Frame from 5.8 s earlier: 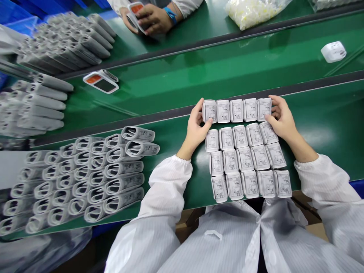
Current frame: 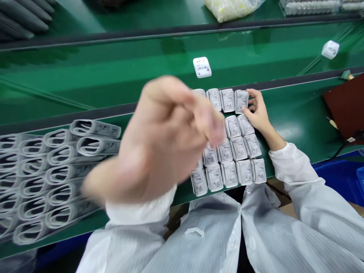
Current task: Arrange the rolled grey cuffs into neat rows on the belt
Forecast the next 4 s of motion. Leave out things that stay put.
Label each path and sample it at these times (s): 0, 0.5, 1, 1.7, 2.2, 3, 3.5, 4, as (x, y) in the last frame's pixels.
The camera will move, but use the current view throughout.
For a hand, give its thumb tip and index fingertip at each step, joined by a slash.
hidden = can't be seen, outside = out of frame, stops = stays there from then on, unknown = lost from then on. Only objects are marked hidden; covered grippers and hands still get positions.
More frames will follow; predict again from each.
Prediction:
left hand: (171, 113)/(192, 86) (165, 97)/(170, 115) (143, 94)/(161, 108) (195, 111)/(185, 91) (184, 110)/(181, 95) (190, 111)/(182, 95) (186, 111)/(181, 95) (186, 110)/(181, 95)
right hand: (239, 109)/(245, 91) (239, 108)/(244, 90) (240, 108)/(245, 90) (240, 100)/(246, 84) (240, 102)/(244, 85) stops

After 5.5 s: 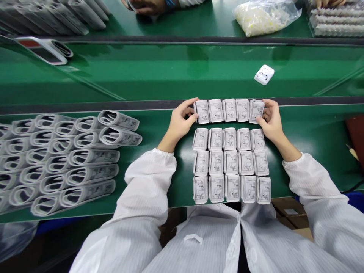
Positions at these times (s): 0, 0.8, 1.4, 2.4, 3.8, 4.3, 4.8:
row of four rolled grey cuffs: (222, 111) (225, 110) (225, 111) (224, 112) (207, 113) (223, 116) (223, 116)
rolled grey cuff: (257, 111) (256, 111) (255, 111) (262, 114) (126, 152) (113, 151) (113, 151)
left hand: (199, 115)/(197, 100) (198, 115)/(196, 99) (198, 115)/(196, 99) (201, 116)/(197, 103) (209, 112)/(210, 103) (207, 114)/(208, 99) (196, 112)/(189, 104)
right hand: (254, 118)/(261, 102) (254, 117)/(260, 101) (263, 111)/(259, 98) (263, 112)/(271, 109) (115, 162)/(109, 143) (169, 100)/(180, 91) (263, 119)/(263, 117)

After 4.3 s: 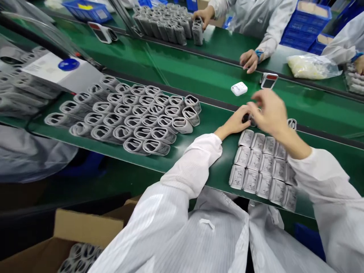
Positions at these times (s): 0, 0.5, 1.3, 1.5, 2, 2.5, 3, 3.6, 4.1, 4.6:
rolled grey cuff: (182, 125) (182, 125) (181, 130) (181, 131) (189, 134) (187, 138) (187, 132) hidden hidden hidden
rolled grey cuff: (191, 116) (191, 116) (191, 116) (193, 125) (200, 123) (200, 123) (200, 123) (198, 124) (193, 119) hidden
left hand: (251, 123)/(255, 112) (245, 118)/(240, 111) (187, 129)/(185, 118) (187, 131)/(185, 120) (192, 138)/(188, 122) (188, 143)/(185, 124) (188, 139)/(189, 117) (202, 122)/(198, 115) (195, 116)/(191, 101) (201, 113)/(196, 100)
right hand: (246, 105)/(251, 101) (295, 141)/(294, 140) (293, 141)/(290, 142) (293, 141)/(290, 142) (293, 142)/(290, 141) (292, 142)/(289, 142) (291, 142)/(289, 141) stops

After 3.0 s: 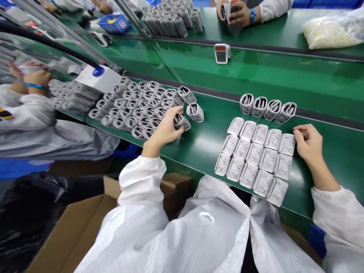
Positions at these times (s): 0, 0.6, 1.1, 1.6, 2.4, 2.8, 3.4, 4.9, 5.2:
rolled grey cuff: (181, 121) hidden hidden hidden hidden (182, 113) stops
rolled grey cuff: (195, 112) (194, 114) (189, 109) hidden hidden (188, 104) stops
left hand: (185, 128)/(184, 107) (198, 112)/(194, 105) (191, 106)/(188, 91) (197, 103)/(192, 90) (200, 99)/(198, 89) (237, 121)/(237, 117) (237, 118)/(238, 120) (239, 139)/(244, 112) (239, 140)/(243, 114)
right hand: (294, 131)/(293, 131) (293, 133)/(292, 132) (293, 133)/(292, 131) (293, 133)/(292, 132) (293, 133)/(292, 132) (290, 135)/(291, 137) (293, 136)/(294, 137) (297, 134)/(299, 135) (298, 134)/(299, 136)

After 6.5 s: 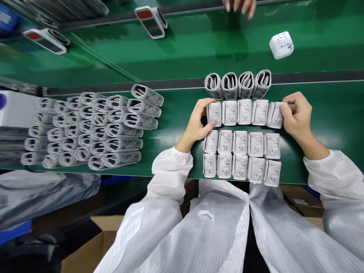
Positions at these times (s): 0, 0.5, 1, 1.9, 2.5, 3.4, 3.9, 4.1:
left hand: (216, 126)/(214, 102) (216, 124)/(214, 101) (214, 125)/(209, 102) stops
right hand: (277, 103)/(282, 107) (282, 105)/(280, 107) (281, 105)/(281, 108) (280, 105)/(282, 109) (285, 104)/(280, 108) stops

